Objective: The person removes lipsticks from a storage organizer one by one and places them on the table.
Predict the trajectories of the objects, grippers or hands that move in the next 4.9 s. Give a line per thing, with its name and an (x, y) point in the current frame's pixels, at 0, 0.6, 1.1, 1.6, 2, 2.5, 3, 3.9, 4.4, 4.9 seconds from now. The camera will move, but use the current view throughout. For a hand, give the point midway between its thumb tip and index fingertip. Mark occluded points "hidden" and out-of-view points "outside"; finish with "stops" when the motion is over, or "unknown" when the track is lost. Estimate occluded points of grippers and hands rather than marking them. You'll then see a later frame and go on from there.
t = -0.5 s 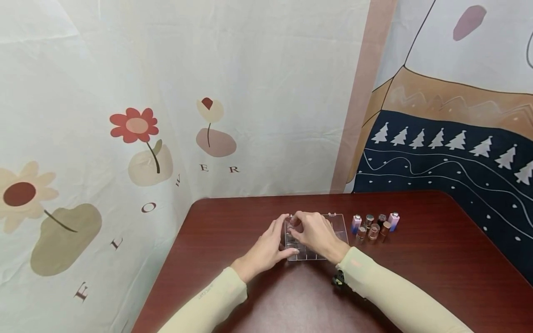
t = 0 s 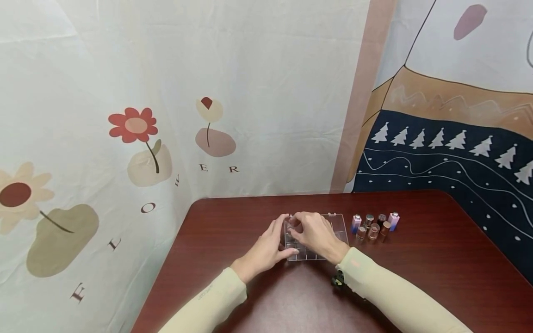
clear rose-gold lipstick tube: (291, 232) (290, 232) (291, 230) (291, 227) (294, 225) (301, 223) (312, 223) (332, 221) (342, 218) (354, 216)
right hand: (284, 228) (284, 228) (285, 226) (286, 223) (289, 220) (297, 218) (306, 218) (326, 215) (338, 214) (349, 210)

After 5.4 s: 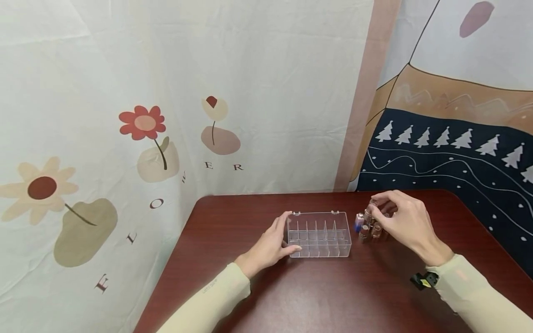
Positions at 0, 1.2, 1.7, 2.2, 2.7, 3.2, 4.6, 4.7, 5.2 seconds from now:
clear rose-gold lipstick tube: (370, 212) (398, 211) (404, 214) (403, 219) (400, 226) (398, 229) (398, 232) stops
right hand: (365, 205) (396, 205) (402, 209) (399, 215) (396, 219) (393, 223) (395, 227) (395, 226) (397, 220)

